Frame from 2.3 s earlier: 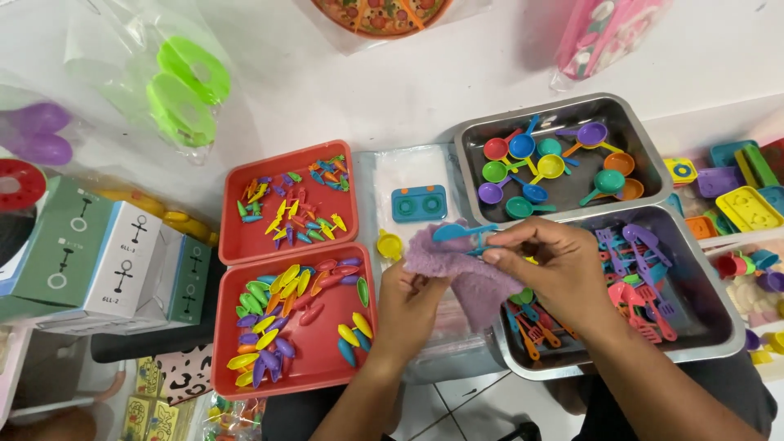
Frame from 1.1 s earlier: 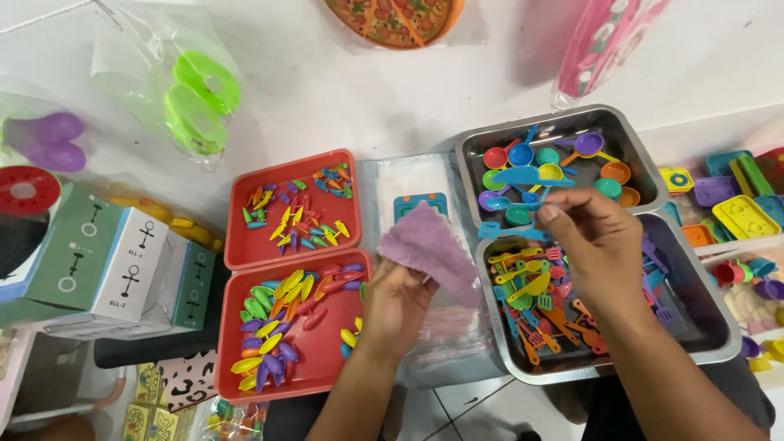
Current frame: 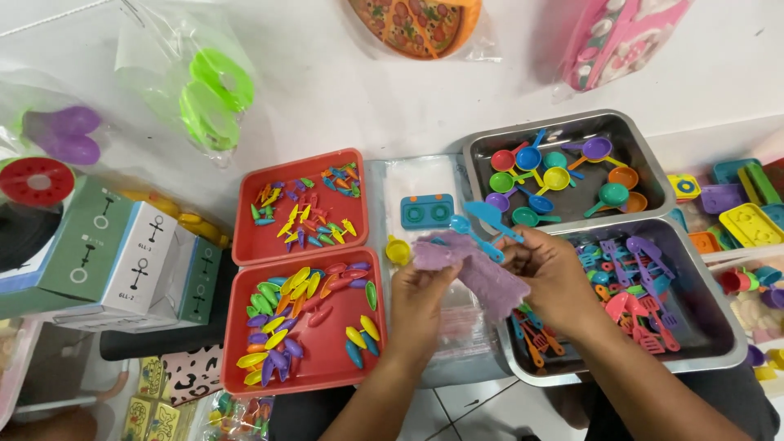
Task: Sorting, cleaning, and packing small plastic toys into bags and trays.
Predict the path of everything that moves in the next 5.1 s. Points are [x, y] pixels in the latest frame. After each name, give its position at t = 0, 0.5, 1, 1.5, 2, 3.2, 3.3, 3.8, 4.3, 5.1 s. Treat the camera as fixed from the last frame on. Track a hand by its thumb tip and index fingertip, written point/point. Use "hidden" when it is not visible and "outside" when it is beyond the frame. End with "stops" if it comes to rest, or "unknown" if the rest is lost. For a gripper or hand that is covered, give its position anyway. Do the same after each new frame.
purple and grey cloth: [478, 272] [474, 285] [447, 255] [466, 288] [326, 256] [492, 288] [489, 288] [491, 291] [515, 264] [519, 259]
blue toy utensil set: [486, 229] [484, 239] [509, 227] [484, 241] [471, 276] [453, 213] stops
left hand: [463, 264]/[461, 254] [463, 280]/[469, 258] [428, 257]/[447, 247] [455, 270]/[464, 270] [288, 239]/[317, 222] unknown
right hand: [485, 277]/[492, 250] [502, 268]/[490, 223] [524, 236]/[518, 219] [492, 271]/[486, 255] [477, 268]/[468, 256] [506, 285]/[504, 280] [502, 293]/[500, 288] [506, 291]/[506, 287] [535, 266]/[525, 249] [536, 265]/[532, 257]

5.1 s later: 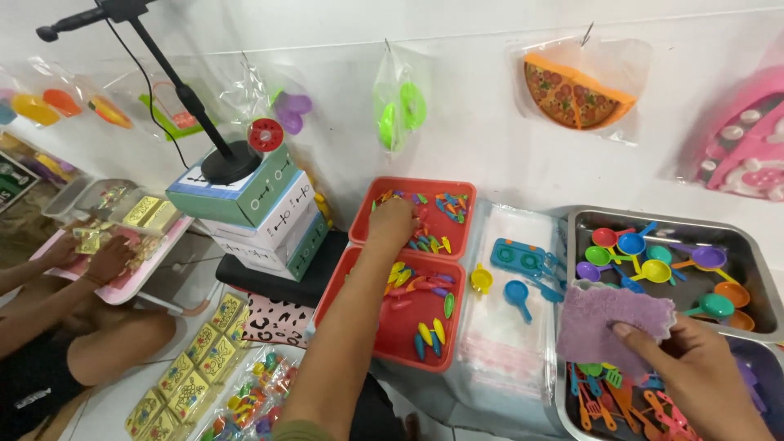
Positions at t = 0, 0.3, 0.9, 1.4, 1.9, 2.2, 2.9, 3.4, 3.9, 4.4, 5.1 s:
purple and grey cloth: [610, 328] [605, 326] [604, 320] [593, 302] [557, 309] [552, 316] [557, 325] [557, 323] [562, 324] [572, 319] [561, 296]
small yellow toy vegetable pair: hidden hidden [404, 202] [552, 310] [532, 307] hidden hidden hidden hidden hidden hidden
left hand: [413, 222]/[409, 218] [406, 220]/[407, 211] [402, 212]/[405, 195] [548, 320]/[540, 305] [532, 330]/[544, 304] [532, 321]/[532, 306] [535, 324]/[552, 313] [541, 326]/[552, 309] [543, 329]/[556, 309] [548, 327]/[547, 311] [549, 315]/[546, 303]
right hand: [626, 338]/[623, 331] [620, 341]/[618, 326] [620, 331]/[611, 319] [597, 317]/[598, 300] [575, 332]/[566, 300] [570, 335]/[558, 308] [564, 335]/[569, 331] [566, 333]/[568, 328] [569, 332]/[568, 339] [595, 320]/[589, 320] [562, 315]/[557, 309]

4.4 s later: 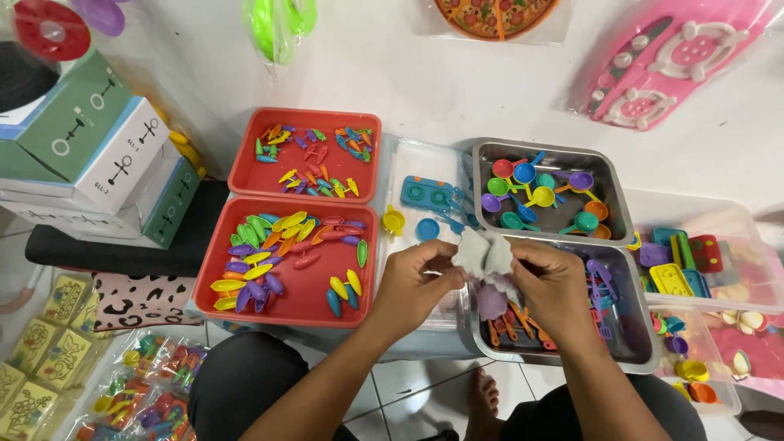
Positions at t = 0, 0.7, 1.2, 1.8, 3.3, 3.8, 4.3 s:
purple and grey cloth: [485, 262] [476, 240] [480, 245] [467, 258] [541, 235] [510, 239] [498, 238]
small red toy vegetable: [306, 261] [306, 261] [306, 261] [306, 261] [306, 261] [372, 260] [454, 258]
left hand: [465, 275]/[462, 258] [465, 262]/[461, 249] [459, 266]/[460, 252] [467, 266]/[461, 246] [278, 232]/[285, 217] [288, 268]/[281, 252] [451, 259]/[447, 238]
right hand: [505, 260]/[500, 261] [479, 261]/[473, 255] [494, 261]/[489, 233] [479, 266]/[481, 250] [582, 215]/[564, 224] [533, 235]/[525, 231] [516, 243]/[512, 236]

